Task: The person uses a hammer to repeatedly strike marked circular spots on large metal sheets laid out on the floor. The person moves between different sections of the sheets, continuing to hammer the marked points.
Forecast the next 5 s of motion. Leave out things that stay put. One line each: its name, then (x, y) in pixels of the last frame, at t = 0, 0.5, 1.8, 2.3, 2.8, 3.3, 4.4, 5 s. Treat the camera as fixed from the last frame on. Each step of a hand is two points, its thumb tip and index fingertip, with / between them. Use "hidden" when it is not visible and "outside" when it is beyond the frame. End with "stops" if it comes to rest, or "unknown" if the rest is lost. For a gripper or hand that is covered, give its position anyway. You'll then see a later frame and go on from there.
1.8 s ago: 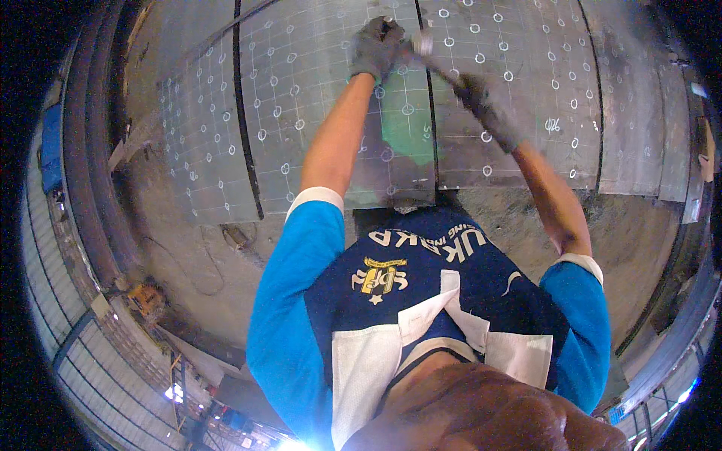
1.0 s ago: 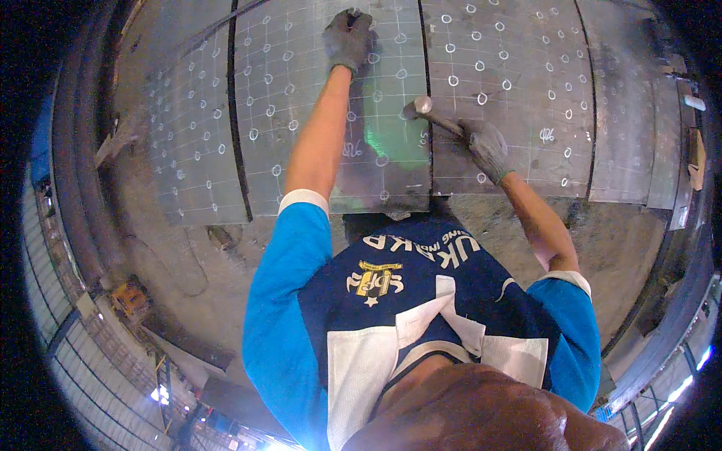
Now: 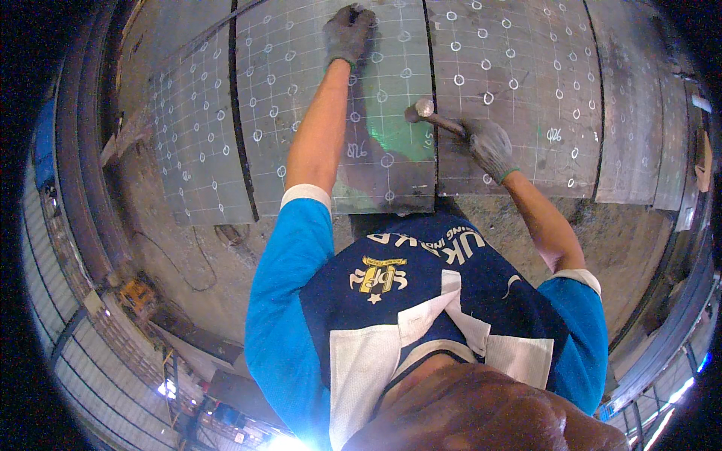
hammer with a steel head: (442, 122) outside (424, 111) (426, 111) outside (439, 86) (435, 113) outside
small metal center punch: (357, 11) (363, 11) (326, 5) (330, 3) (339, 2) (313, 0) outside outside
left hand: (368, 13)/(363, 12) (375, 19)/(365, 15) (340, 8)/(338, 10) (340, 5)/(339, 9) (351, 5)/(342, 3) outside/(334, 1) (392, 0)/outside outside
right hand: (469, 137)/(464, 124) (417, 0)/outside (457, 119)/(450, 109) (454, 120)/(451, 110) outside (451, 102)/(449, 100) (461, 123)/(459, 119) outside

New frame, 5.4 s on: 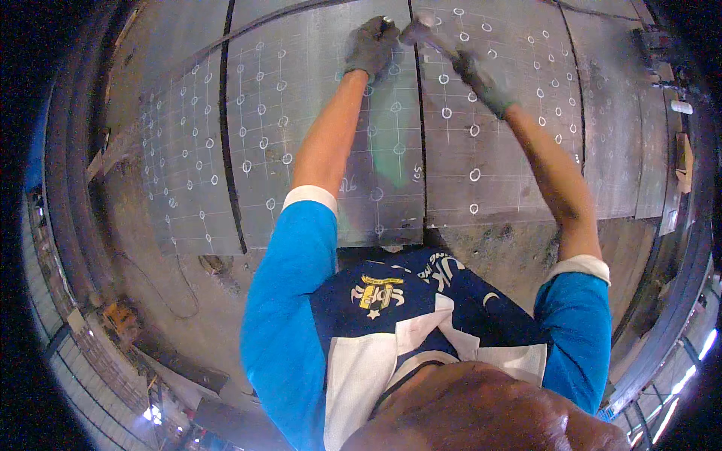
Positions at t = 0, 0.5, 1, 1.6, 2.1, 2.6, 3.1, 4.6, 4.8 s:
hammer with a steel head: (435, 44) (417, 119) (417, 121) (412, 100) (395, 22) (402, 143) (412, 109) (462, 148) (410, 113)
small metal center punch: (386, 23) (338, 14) (343, 14) (346, 13) (354, 18) (305, 94) (253, 222) (305, 152) (311, 150)
left hand: (392, 32)/(383, 25) (355, 15)/(353, 21) (357, 16)/(352, 21) (358, 19)/(351, 19) (364, 17)/(354, 16) (292, 83)/(299, 85) (267, 215)/(267, 215) (299, 158)/(297, 156) (324, 154)/(320, 150)
right hand: (453, 69)/(453, 68) (440, 126)/(442, 124) (443, 128)/(439, 122) (437, 109)/(437, 104) (416, 37)/(419, 35) (429, 146)/(427, 138) (448, 121)/(436, 112) (449, 170)/(452, 172) (427, 125)/(431, 121)

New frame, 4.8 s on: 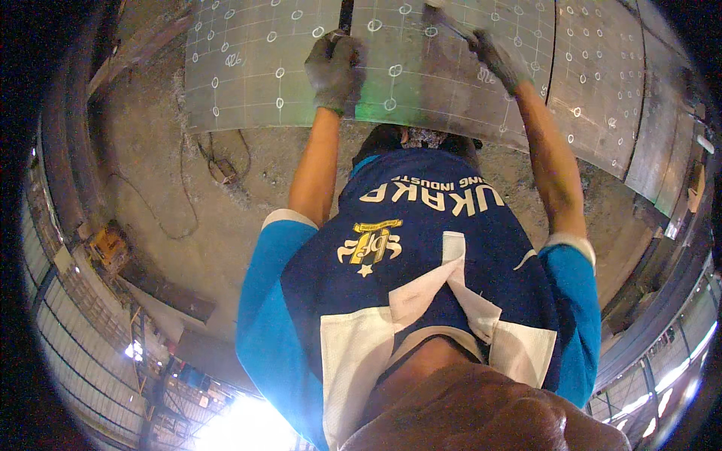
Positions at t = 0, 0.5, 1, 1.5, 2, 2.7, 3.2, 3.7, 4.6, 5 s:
hammer with a steel head: (455, 27) (509, 89) (483, 81) (481, 82) (481, 82) (452, 17) (471, 67) (492, 94) stops
small metal center punch: (336, 37) (360, 35) (358, 12) (361, 11) (363, 10) (375, 15) (348, 14) (429, 17) stops
left hand: (352, 43)/(346, 40) (371, 45)/(366, 40) (375, 16)/(372, 17) (374, 13)/(370, 19) (376, 12)/(377, 17) (386, 20)/(374, 12) (371, 18)/(367, 19) (444, 26)/(436, 21) stops
right hand: (473, 43)/(477, 41) (524, 108)/(527, 103) (494, 107)/(494, 95) (494, 103)/(492, 93) (488, 108)/(492, 99) (447, 28)/(444, 21) (480, 86)/(480, 83) (508, 118)/(508, 103) (501, 118)/(499, 103) (503, 119)/(505, 102)

